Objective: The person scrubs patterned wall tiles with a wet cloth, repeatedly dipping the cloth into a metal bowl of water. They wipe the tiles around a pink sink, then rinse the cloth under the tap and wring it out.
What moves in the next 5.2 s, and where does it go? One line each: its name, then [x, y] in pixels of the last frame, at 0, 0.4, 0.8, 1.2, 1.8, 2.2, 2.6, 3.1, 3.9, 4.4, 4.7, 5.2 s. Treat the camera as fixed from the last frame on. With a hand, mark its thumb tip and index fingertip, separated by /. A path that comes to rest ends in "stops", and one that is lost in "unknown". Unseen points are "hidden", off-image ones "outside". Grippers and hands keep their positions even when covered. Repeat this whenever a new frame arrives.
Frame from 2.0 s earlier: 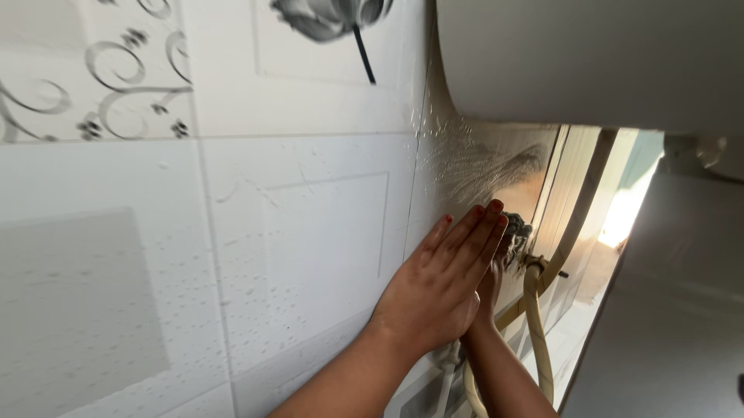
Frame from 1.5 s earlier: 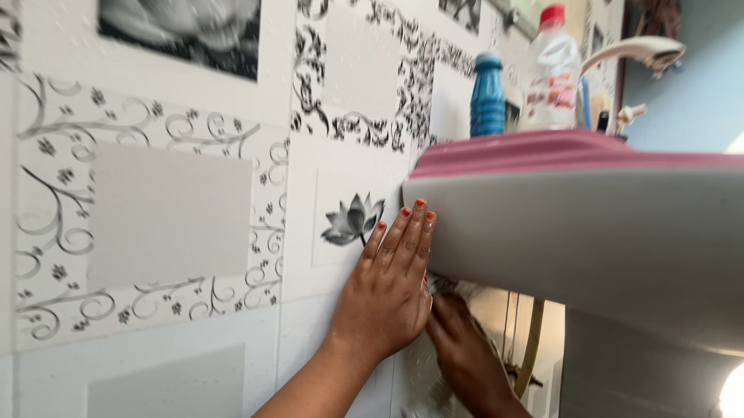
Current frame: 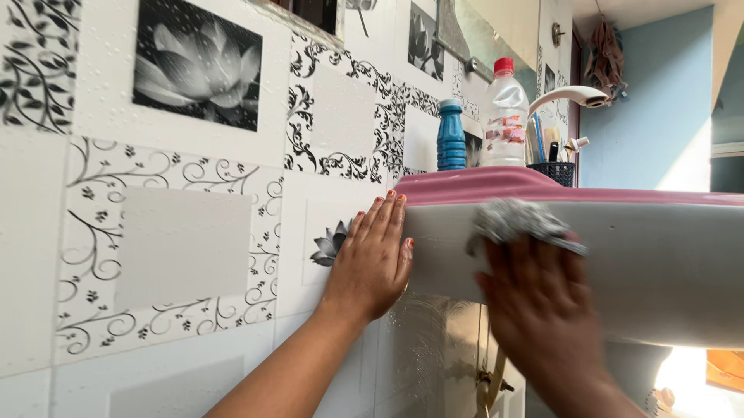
grey cleaning cloth: [517, 224] [428, 168] outside [529, 144] [522, 163] [532, 143] [524, 142] [531, 148] outside [616, 172] [618, 170] [670, 216]
left hand: [408, 243]/[397, 198] [401, 226]/[383, 185] [448, 206]/[436, 174] [484, 165]/[488, 155] [457, 173]/[468, 171] [477, 155]/[483, 157] [468, 158]/[477, 161] [470, 203]/[465, 178] [616, 273]/[605, 206] [627, 320]/[576, 215] [657, 278]/[627, 294] [558, 260]/[525, 190]
right hand: [479, 282]/[488, 235] [414, 217]/[413, 169] [720, 181]/[719, 179] [509, 159]/[526, 161] [486, 174]/[509, 152] [487, 164]/[511, 141] [492, 170]/[506, 147] [499, 183]/[511, 148] [738, 253]/[741, 212] [609, 173]/[627, 162] [653, 81]/[602, 116] [702, 269]/[658, 218]

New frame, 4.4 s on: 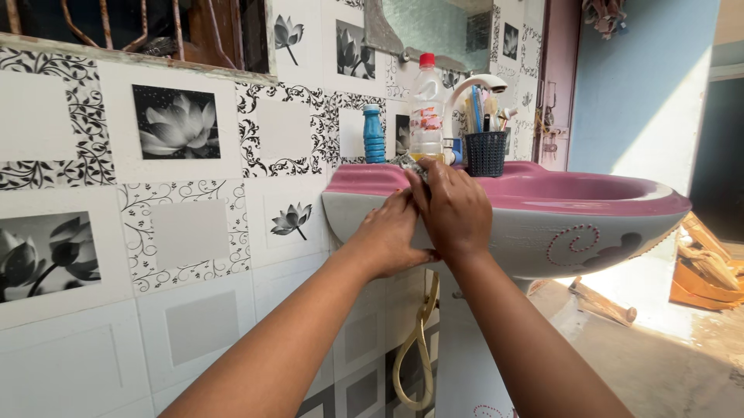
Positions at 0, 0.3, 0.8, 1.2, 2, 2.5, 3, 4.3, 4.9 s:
grey cleaning cloth: [416, 166] [404, 169] [433, 194] [362, 173] [344, 187] [498, 249] [329, 198] [634, 176] [369, 162]
left hand: [434, 250]/[419, 186] [426, 227]/[429, 235] [384, 218]/[380, 173] [244, 213]/[240, 164] [249, 217]/[245, 171] [246, 225]/[243, 181] [247, 219]/[245, 176] [390, 211]/[384, 169] [285, 191]/[292, 143]
right hand: [409, 168]/[426, 159] [413, 120]/[403, 134] [445, 222]/[427, 195] [367, 210]/[354, 180] [351, 225]/[337, 201] [480, 284]/[472, 260] [343, 224]/[325, 198] [623, 174]/[604, 172] [348, 191]/[361, 167]

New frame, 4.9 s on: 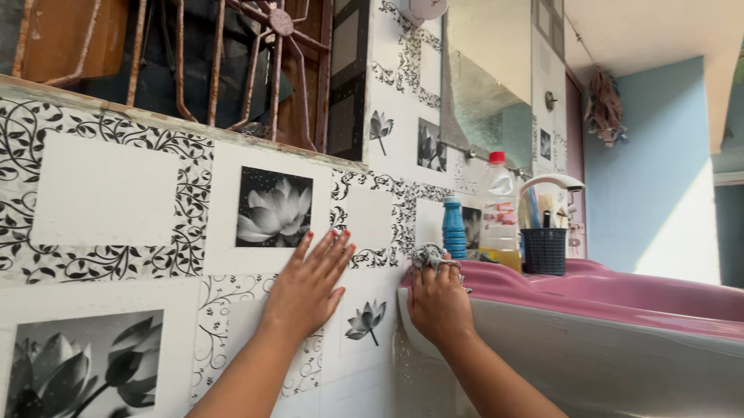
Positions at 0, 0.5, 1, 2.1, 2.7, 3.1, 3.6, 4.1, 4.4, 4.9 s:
grey cleaning cloth: [432, 258] [401, 273] [406, 288] [509, 292] [603, 286] [604, 283] [645, 287] outside outside outside
left hand: [350, 287]/[363, 237] [343, 278]/[351, 234] [342, 272]/[348, 229] [470, 298]/[463, 256] [525, 313]/[513, 278] [519, 316]/[506, 279] [460, 363]/[442, 310] outside outside outside
right hand: [410, 287]/[422, 261] [411, 314]/[393, 284] [421, 327]/[398, 301] [503, 338]/[498, 311] [589, 322]/[591, 297] [575, 306]/[576, 294] [649, 302]/[643, 300] outside outside outside

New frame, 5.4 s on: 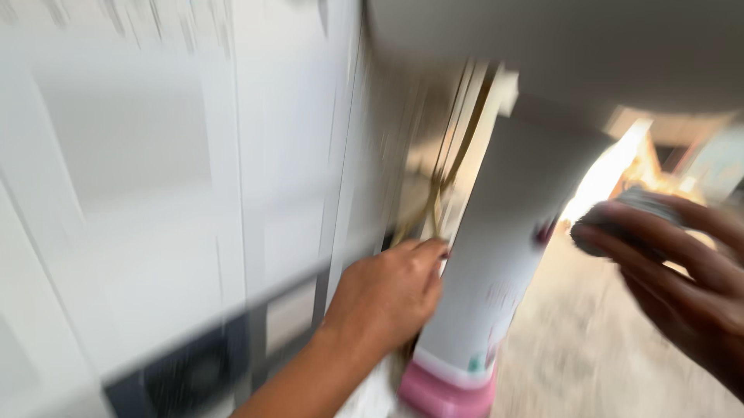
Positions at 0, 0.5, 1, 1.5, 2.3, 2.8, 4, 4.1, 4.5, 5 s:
grey cleaning cloth: [628, 221] outside outside outside outside outside [327, 13] outside [356, 131] [345, 251]
left hand: [428, 278]/[436, 262] outside outside outside outside outside outside outside outside [268, 228]/[292, 188]
right hand: [610, 265]/[579, 239] [679, 67]/outside [743, 57]/outside [419, 27]/outside outside outside [319, 17]/[359, 12] outside [350, 128]/[371, 144] [342, 252]/[352, 229]

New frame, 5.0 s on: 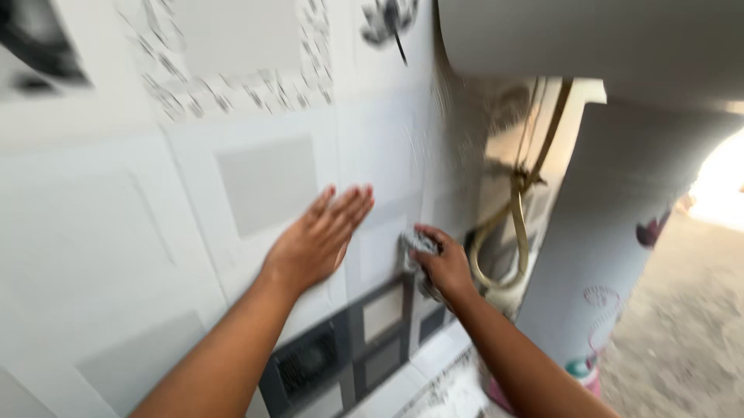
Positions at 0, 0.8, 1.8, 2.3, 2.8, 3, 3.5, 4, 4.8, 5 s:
grey cleaning cloth: [418, 255] outside [470, 214] outside hidden hidden hidden hidden hidden hidden
round steel bowl: hidden outside [464, 213] outside hidden hidden hidden hidden hidden hidden
left hand: [347, 241]/[368, 202] outside [414, 179]/[405, 178] outside unknown
right hand: [416, 257]/[424, 232] outside [503, 211]/[493, 194] outside unknown

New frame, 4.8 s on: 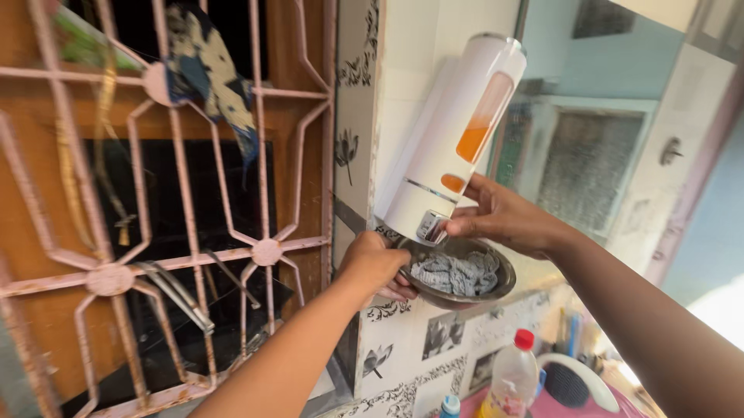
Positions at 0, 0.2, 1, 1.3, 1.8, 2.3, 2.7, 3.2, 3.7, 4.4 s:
grey cleaning cloth: [456, 274] [432, 276] [428, 281] [425, 280] [425, 280] [424, 286] [435, 285] [426, 288] [431, 290] hidden
round steel bowl: [457, 273] [434, 277] [427, 283] [424, 282] [425, 281] [422, 288] [433, 289] [421, 289] [430, 288] [402, 271]
white soap dispenser: [457, 139] [434, 149] [443, 163] [451, 159] [443, 155] [448, 160] [454, 167] [448, 176] [455, 177] [435, 189]
left hand: [407, 260]/[406, 270] [387, 261]/[385, 269] [378, 258]/[374, 264] [376, 259]/[372, 265] [377, 261]/[375, 268] [385, 264]/[381, 268] [393, 262]/[392, 264] [387, 265]/[388, 266] [385, 266]/[382, 272] [378, 272]/[375, 274]
right hand: [447, 232]/[439, 182] [422, 236]/[422, 184] [428, 241]/[435, 188] [411, 225]/[440, 189] [405, 229]/[439, 181] [403, 220]/[462, 178] [405, 218]/[457, 181] [406, 215]/[452, 180] [417, 200]/[468, 170] [414, 176]/[481, 152]

